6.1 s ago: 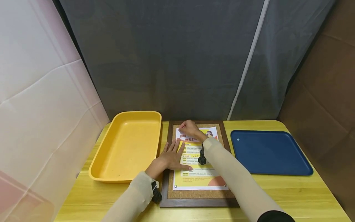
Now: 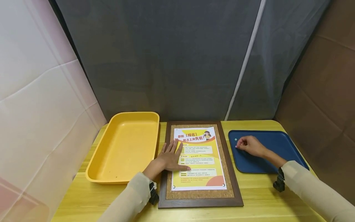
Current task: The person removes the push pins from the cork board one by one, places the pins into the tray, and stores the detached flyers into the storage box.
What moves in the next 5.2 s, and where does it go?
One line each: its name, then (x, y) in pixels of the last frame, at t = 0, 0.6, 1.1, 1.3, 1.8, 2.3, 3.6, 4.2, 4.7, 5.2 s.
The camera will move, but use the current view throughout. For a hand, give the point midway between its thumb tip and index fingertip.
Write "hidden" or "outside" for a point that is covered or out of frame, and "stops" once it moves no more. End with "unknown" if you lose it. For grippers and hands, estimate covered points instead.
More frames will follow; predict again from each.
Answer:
right hand: (229, 147) (231, 145) (231, 145) (232, 144) (229, 146) (223, 151) (214, 174) (216, 182) stops

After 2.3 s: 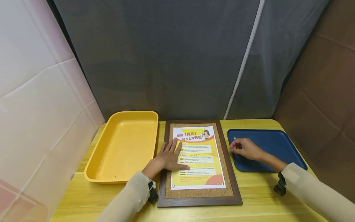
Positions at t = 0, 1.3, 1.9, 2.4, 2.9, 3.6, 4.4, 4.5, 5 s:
dark metallic push pin: (223, 184) (223, 184) (223, 184) (223, 184) (222, 184) (223, 183) (223, 183) (223, 182) (224, 175)
right hand: (222, 150) (213, 173) (215, 181) (215, 182) (215, 182) (215, 182) (216, 182) (216, 180) (216, 174)

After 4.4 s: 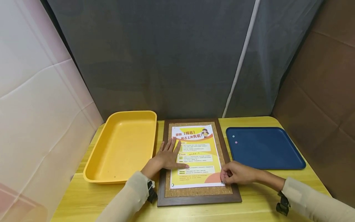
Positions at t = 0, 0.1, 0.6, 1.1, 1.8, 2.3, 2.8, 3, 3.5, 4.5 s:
dark metallic push pin: (222, 181) (222, 180) (223, 174) (226, 167) (231, 161) (235, 157) (240, 154) (241, 154) (243, 150) (246, 145)
right hand: (215, 180) (215, 179) (215, 172) (218, 166) (222, 160) (227, 156) (232, 154) (233, 153) (236, 149) (238, 145)

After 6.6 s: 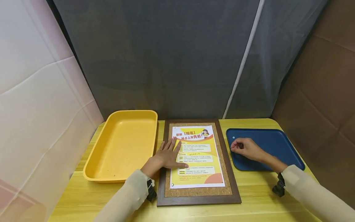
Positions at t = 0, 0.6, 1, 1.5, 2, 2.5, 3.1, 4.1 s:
right hand: (223, 149) (210, 157) (201, 164) (191, 171) (181, 175) (174, 179) (169, 182) (168, 183)

